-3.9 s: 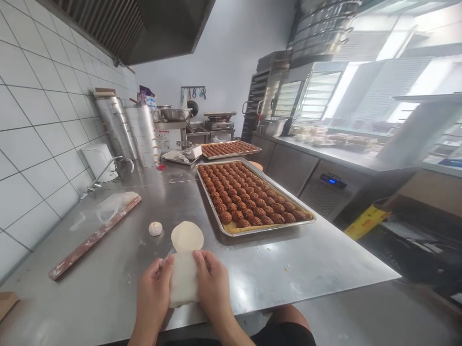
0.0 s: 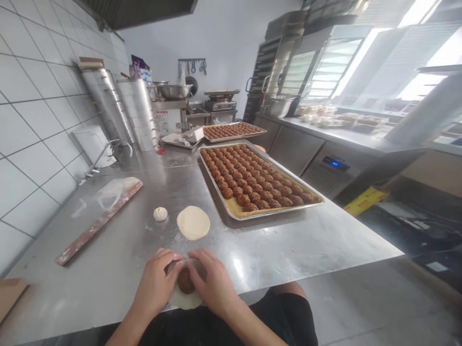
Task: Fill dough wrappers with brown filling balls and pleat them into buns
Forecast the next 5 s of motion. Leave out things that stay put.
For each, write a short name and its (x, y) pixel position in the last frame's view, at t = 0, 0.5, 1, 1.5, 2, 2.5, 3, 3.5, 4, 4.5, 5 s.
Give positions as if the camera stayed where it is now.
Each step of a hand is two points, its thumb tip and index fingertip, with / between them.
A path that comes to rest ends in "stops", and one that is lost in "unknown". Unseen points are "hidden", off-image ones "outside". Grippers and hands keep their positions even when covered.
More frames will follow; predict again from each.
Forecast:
round white dough wrapper: (186, 293) (189, 294) (194, 292) (193, 295) (197, 295) (200, 295) (201, 295) (202, 296) (204, 291) (207, 291) (206, 295)
brown filling ball: (186, 281) (189, 282) (193, 280) (194, 284) (198, 283) (200, 285) (201, 285) (203, 285) (205, 284) (207, 282) (208, 288)
left hand: (183, 261)/(185, 265) (183, 271)/(190, 266) (186, 272)/(192, 271) (189, 273)/(197, 269) (189, 274)/(196, 275) (192, 275)/(200, 272) (195, 275)/(202, 275) (197, 276)/(204, 270) (196, 277)/(203, 276) (198, 276)/(206, 273) (200, 278)/(209, 271)
right hand: (194, 265)/(187, 258) (196, 265)/(190, 272) (199, 266)/(195, 273) (201, 270)/(193, 273) (203, 272)/(197, 274) (205, 270)/(200, 278) (205, 276)/(197, 274) (208, 273)/(200, 276) (209, 275)/(201, 275) (210, 272)/(204, 278) (211, 276)/(201, 278)

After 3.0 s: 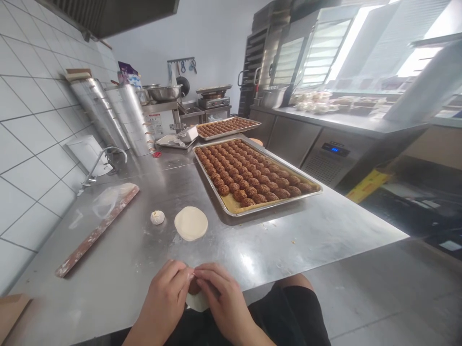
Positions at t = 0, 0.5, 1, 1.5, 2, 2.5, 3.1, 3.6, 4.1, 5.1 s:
round white dough wrapper: (196, 297) (197, 298) (199, 293) (202, 292) (202, 296) (203, 295) (202, 295) (204, 293) (209, 300) (212, 305)
brown filling ball: (193, 286) (195, 287) (197, 285) (199, 283) (199, 289) (201, 287) (201, 288) (202, 286) (204, 297) (206, 301)
left hand: (189, 277)/(197, 276) (191, 278)/(198, 271) (190, 278)/(198, 277) (192, 277)/(200, 274) (194, 280)/(203, 271) (193, 280)/(201, 280) (195, 282)/(204, 273) (196, 282)/(204, 278) (196, 295)/(207, 288) (195, 301)/(210, 292)
right hand: (199, 277)/(192, 275) (202, 273)/(194, 278) (203, 275)/(196, 276) (204, 272)/(199, 279) (205, 277)/(196, 279) (205, 276)/(199, 281) (205, 279)/(197, 280) (209, 278)/(202, 278) (207, 268)/(198, 287) (205, 267)/(199, 291)

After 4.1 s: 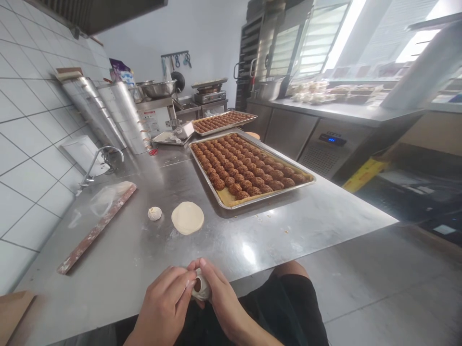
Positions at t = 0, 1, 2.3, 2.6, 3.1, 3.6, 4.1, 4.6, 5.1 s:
round white dough wrapper: (201, 286) (203, 290) (202, 290) (200, 290) (201, 282) (152, 228) stops
round white dough wrapper: (188, 217) (188, 217) (188, 217) (188, 217) (188, 217) (183, 220) (185, 219) (183, 220) (175, 238)
left hand: (189, 283)/(200, 276) (189, 289)/(202, 279) (185, 304)/(199, 292) (186, 304)/(199, 292) (198, 296)/(194, 262) (150, 231)/(145, 220) (166, 233)/(167, 221) (166, 236)/(168, 225) (159, 233)/(173, 236)
right hand: (199, 258)/(192, 276) (198, 257)/(193, 279) (197, 264)/(190, 281) (195, 255)/(195, 293) (201, 249)/(184, 273) (187, 212)/(194, 206) (189, 206)/(193, 208) (188, 205)/(188, 209) (180, 223)/(180, 228)

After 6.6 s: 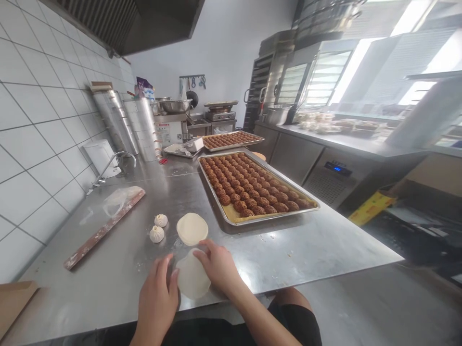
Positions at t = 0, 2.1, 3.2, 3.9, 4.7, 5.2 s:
round white dough wrapper: (192, 274) (187, 292) (180, 286) (184, 289) stops
brown filling ball: (225, 200) (199, 235) (181, 279) (184, 282) stops
left hand: (177, 272)/(176, 259) (202, 240)/(199, 225) (174, 268)/(178, 260) (179, 274)/(186, 267) (181, 273)/(188, 265) (181, 274)/(190, 268)
right hand: (198, 254)/(197, 251) (192, 266)/(187, 265) (185, 257)/(178, 253) (189, 265)/(186, 274) (192, 267)/(186, 274) (193, 270)/(186, 272)

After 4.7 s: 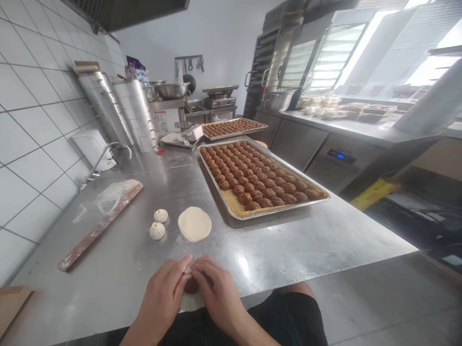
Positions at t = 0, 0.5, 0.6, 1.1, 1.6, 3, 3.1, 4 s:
round white dough wrapper: (191, 296) (192, 297) (195, 296) (196, 296) (198, 295) (207, 295) (207, 292) (203, 285)
brown filling ball: (191, 285) (192, 286) (193, 284) (195, 286) (196, 286) (203, 283) (203, 281) (203, 277)
left hand: (186, 276)/(193, 266) (186, 277)/(195, 270) (186, 276)/(194, 274) (189, 277)/(197, 270) (191, 276)/(201, 271) (199, 274)/(205, 274) stops
right hand: (198, 269)/(191, 277) (199, 272)/(191, 275) (199, 270)/(195, 276) (201, 271)/(194, 278) (204, 274)/(196, 274) (208, 273)/(202, 274) (209, 268)/(204, 275) (210, 268)/(205, 276)

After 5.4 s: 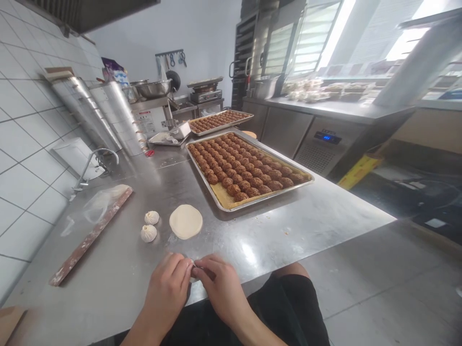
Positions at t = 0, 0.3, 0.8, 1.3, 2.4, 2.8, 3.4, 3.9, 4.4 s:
round white dough wrapper: (193, 277) (195, 276) (191, 275) (191, 275) (199, 285) (202, 300) (206, 304) stops
left hand: (188, 266)/(194, 267) (188, 268)/(194, 270) (185, 267)/(191, 267) (185, 268)/(191, 268) (191, 273)/(194, 278) (189, 295)/(200, 294) (193, 305)/(207, 291) (191, 308)/(204, 295) (187, 310)/(201, 302)
right hand: (196, 268)/(191, 269) (197, 267)/(190, 274) (195, 266)/(189, 266) (197, 266)/(191, 270) (203, 257)/(188, 270) (200, 265)/(191, 284) (205, 266)/(195, 290) (200, 273)/(191, 290) (197, 277)/(189, 288)

